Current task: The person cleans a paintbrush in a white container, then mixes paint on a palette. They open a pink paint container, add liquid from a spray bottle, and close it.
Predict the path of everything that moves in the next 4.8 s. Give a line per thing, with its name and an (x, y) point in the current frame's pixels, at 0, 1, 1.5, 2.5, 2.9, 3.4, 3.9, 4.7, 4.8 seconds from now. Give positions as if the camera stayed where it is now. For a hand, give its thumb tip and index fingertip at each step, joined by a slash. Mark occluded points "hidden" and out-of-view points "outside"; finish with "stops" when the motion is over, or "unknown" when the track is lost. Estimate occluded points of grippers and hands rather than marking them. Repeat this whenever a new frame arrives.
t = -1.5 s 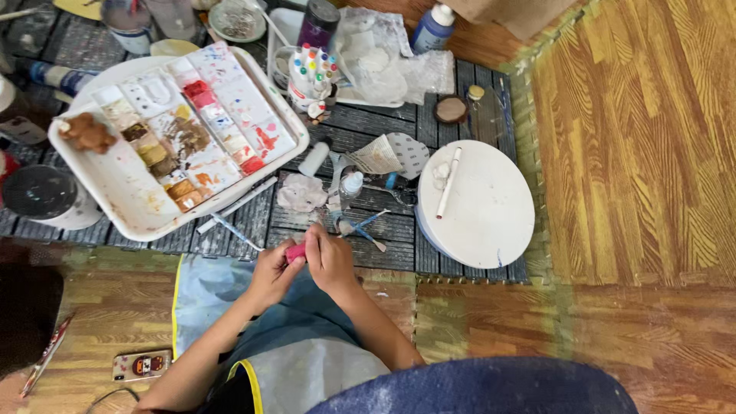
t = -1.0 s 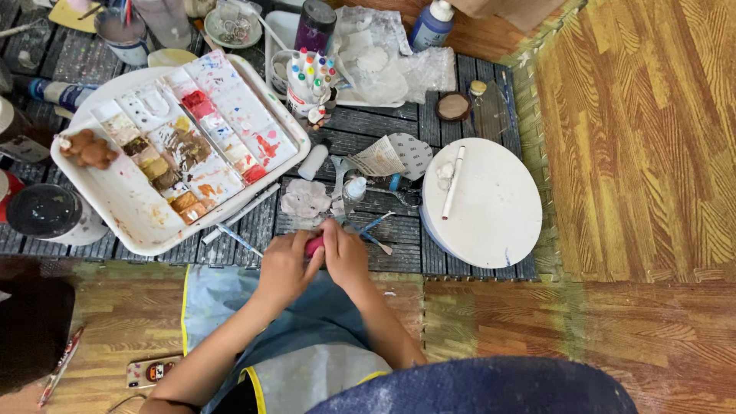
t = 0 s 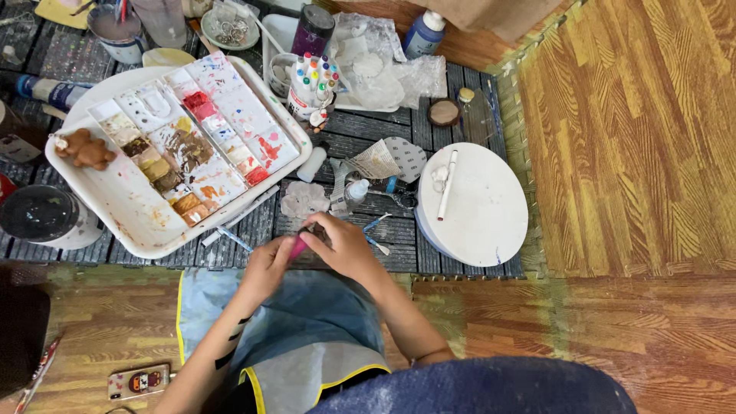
small pink paint jar: (297, 247) (324, 241) (327, 244) (300, 226) (313, 230) stops
black jar lid: (311, 235) (341, 233) (337, 238) (346, 223) (338, 225) (339, 227) (336, 228) (336, 222) (339, 221)
left hand: (292, 242)/(297, 243) (325, 253)/(329, 234) (316, 241)/(335, 248) (301, 240)/(301, 218) (317, 244)/(312, 221) (315, 244)/(309, 219) stops
right hand: (304, 237)/(308, 224) (340, 246)/(341, 218) (344, 248)/(336, 235) (349, 231)/(354, 215) (341, 235)/(346, 217) (340, 238)/(342, 221) (334, 239)/(336, 221) (338, 233)/(340, 213) (340, 232)/(343, 212)

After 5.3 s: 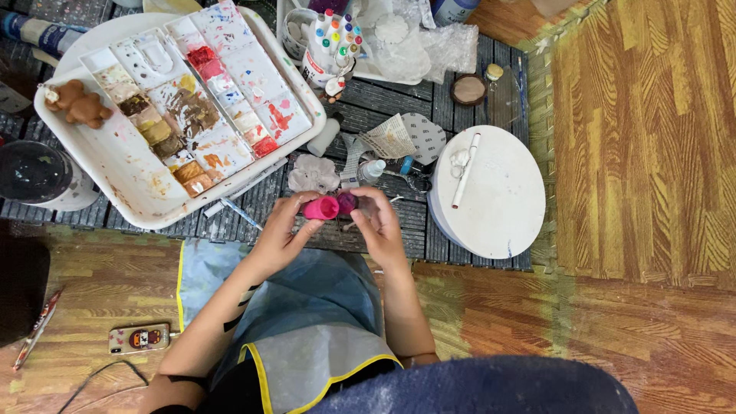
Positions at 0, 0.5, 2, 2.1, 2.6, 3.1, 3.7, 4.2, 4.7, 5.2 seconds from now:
black jar lid: (346, 202) (347, 205) (347, 203) (344, 206) (347, 200) (346, 198) (346, 206) (381, 203) (380, 204) (361, 213)
left hand: (321, 224)/(319, 198) (322, 224)/(319, 198) (322, 224)/(320, 196) (323, 224)/(321, 196) (323, 223)/(319, 196) (324, 224)/(320, 198) (323, 222)/(320, 196) (314, 219)/(306, 199) (320, 227)/(298, 185) (351, 234)/(334, 207)
right hand: (353, 213)/(354, 194) (351, 214)/(353, 195) (353, 212)/(356, 192) (349, 216)/(353, 197) (351, 211)/(356, 190) (350, 211)/(355, 191) (349, 221)/(355, 205) (390, 211)/(389, 190) (397, 208)/(381, 188) (366, 225)/(370, 196)

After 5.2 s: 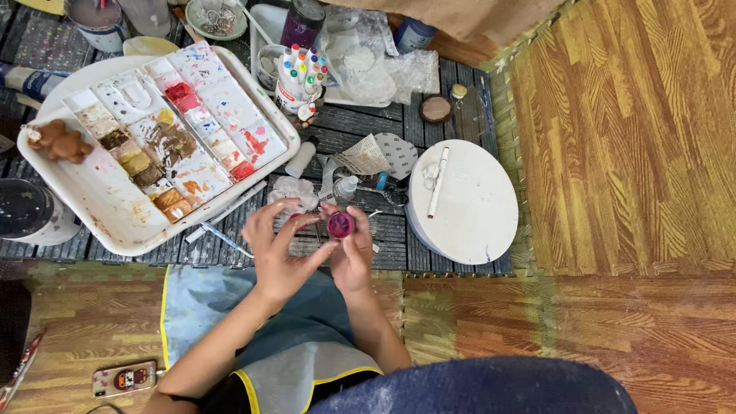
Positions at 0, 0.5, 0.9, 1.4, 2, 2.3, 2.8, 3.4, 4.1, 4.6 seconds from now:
black jar lid: (340, 224) (331, 226) (295, 220) (288, 215) (320, 221) (322, 223) (323, 221) (337, 207) (335, 208) (330, 206)
torn newspaper scrap: (358, 159) (358, 159) (358, 159) (358, 159) (337, 170) (336, 170) (338, 172) (345, 165) (341, 184) (357, 172)
left hand: (332, 245)/(313, 220) (323, 244)/(324, 223) (296, 236)/(291, 216) (296, 231)/(281, 211) (321, 240)/(308, 216) (323, 240)/(309, 216) (324, 239)/(312, 212) (341, 220)/(332, 196) (333, 223)/(331, 197) (326, 224)/(328, 196)
right hand: (346, 236)/(348, 208) (338, 237)/(357, 200) (348, 216)/(390, 194) (355, 219)/(386, 201) (358, 216)/(383, 195) (358, 215)/(375, 196) (362, 213)/(369, 196) (369, 217)/(355, 212) (347, 216)/(345, 214) (339, 212)/(340, 211)

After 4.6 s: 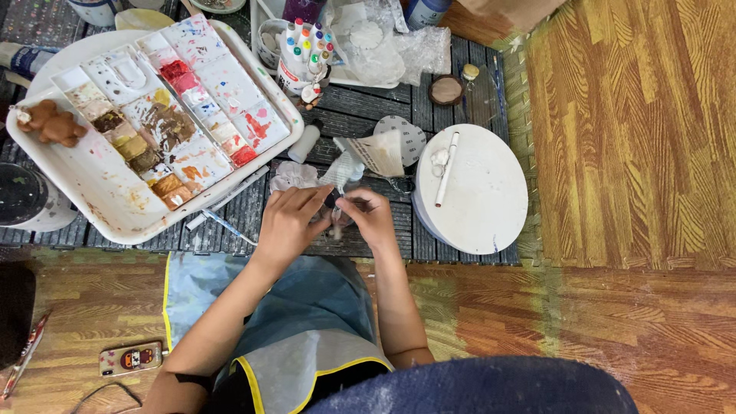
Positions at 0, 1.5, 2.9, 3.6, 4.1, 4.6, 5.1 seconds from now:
small pink paint jar: (298, 209) (298, 209) (275, 228) stops
black jar lid: (331, 199) (273, 237) (266, 236) stops
small clear spray bottle: hidden (406, 202) (315, 226) (314, 231) (321, 228) stops
torn newspaper scrap: (359, 163) (344, 160) stops
left hand: (327, 217)/(329, 188) (293, 240)/(277, 216) (278, 240)/(282, 215) (276, 245)/(287, 219) (278, 246)/(288, 219) (280, 243)/(289, 216) (279, 241)/(286, 213)
right hand: (340, 204)/(342, 203) (422, 198)/(432, 190) (312, 233)/(296, 208) (315, 236)/(291, 220) (316, 233)/(297, 218) stops

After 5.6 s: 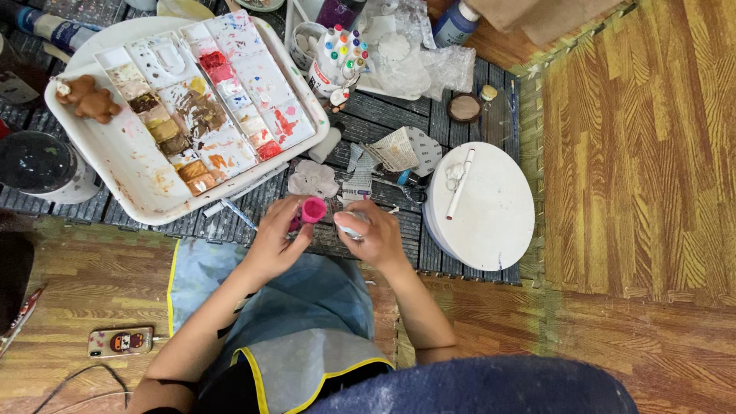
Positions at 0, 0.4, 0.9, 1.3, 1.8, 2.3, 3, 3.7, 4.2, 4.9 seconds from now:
small pink paint jar: (312, 210) (315, 212) (316, 212) (301, 206) (247, 204) (250, 205) (290, 221) (293, 223) stops
black jar lid: (294, 224) (294, 224) (294, 224) (294, 224) (294, 224) (292, 223) (315, 225) (319, 224) (324, 220) (314, 225)
small clear spray bottle: (352, 225) (348, 227) (354, 228) (344, 218) (332, 200) (335, 194) stops
left hand: (309, 228)/(312, 204) (314, 230)/(313, 203) (313, 229)/(313, 204) (301, 222)/(299, 198) (254, 216)/(247, 198) (256, 217)/(248, 197) (289, 234)/(287, 211) (292, 236)/(289, 214) (292, 236)/(290, 214) (298, 241)/(297, 216)
right hand: (338, 224)/(340, 214) (330, 224)/(341, 211) (338, 226)/(342, 210) (324, 226)/(356, 192) (316, 212)/(359, 189) (287, 232)/(303, 215) (311, 241)/(328, 208) (316, 239)/(329, 206) (322, 236)/(329, 205) (311, 240)/(314, 210)

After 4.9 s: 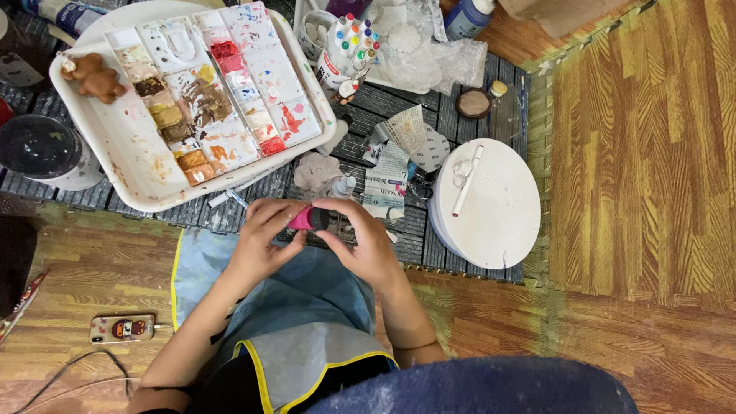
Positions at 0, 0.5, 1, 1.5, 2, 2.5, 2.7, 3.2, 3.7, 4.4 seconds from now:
small pink paint jar: (300, 219) (320, 237) (328, 227) (316, 211) (312, 211) (301, 205) (307, 206) (321, 226) (317, 220) (369, 236)
black jar lid: (320, 219) (340, 229) (347, 217) (333, 205) (327, 203) (306, 188) (313, 190) (324, 208) (320, 201) (375, 216)
torn newspaper scrap: (392, 161) (392, 161) (392, 161) (392, 161) (392, 161) (392, 161) (392, 161) (392, 161) (449, 168) (419, 211)
left hand: (303, 234)/(302, 208) (315, 242)/(330, 226) (321, 215)/(336, 229) (322, 224)/(319, 197) (322, 227)/(314, 193) (293, 203)/(317, 199) (292, 202)/(323, 205) (320, 251)/(317, 196) (319, 239)/(310, 196) (366, 254)/(365, 208)
right hand: (317, 233)/(319, 202) (343, 241)/(332, 217) (352, 231)/(344, 206) (336, 219)/(336, 193) (327, 212)/(331, 190) (310, 235)/(336, 186) (306, 229)/(329, 184) (325, 242)/(331, 197) (407, 198)/(419, 167) (425, 221)/(425, 217)

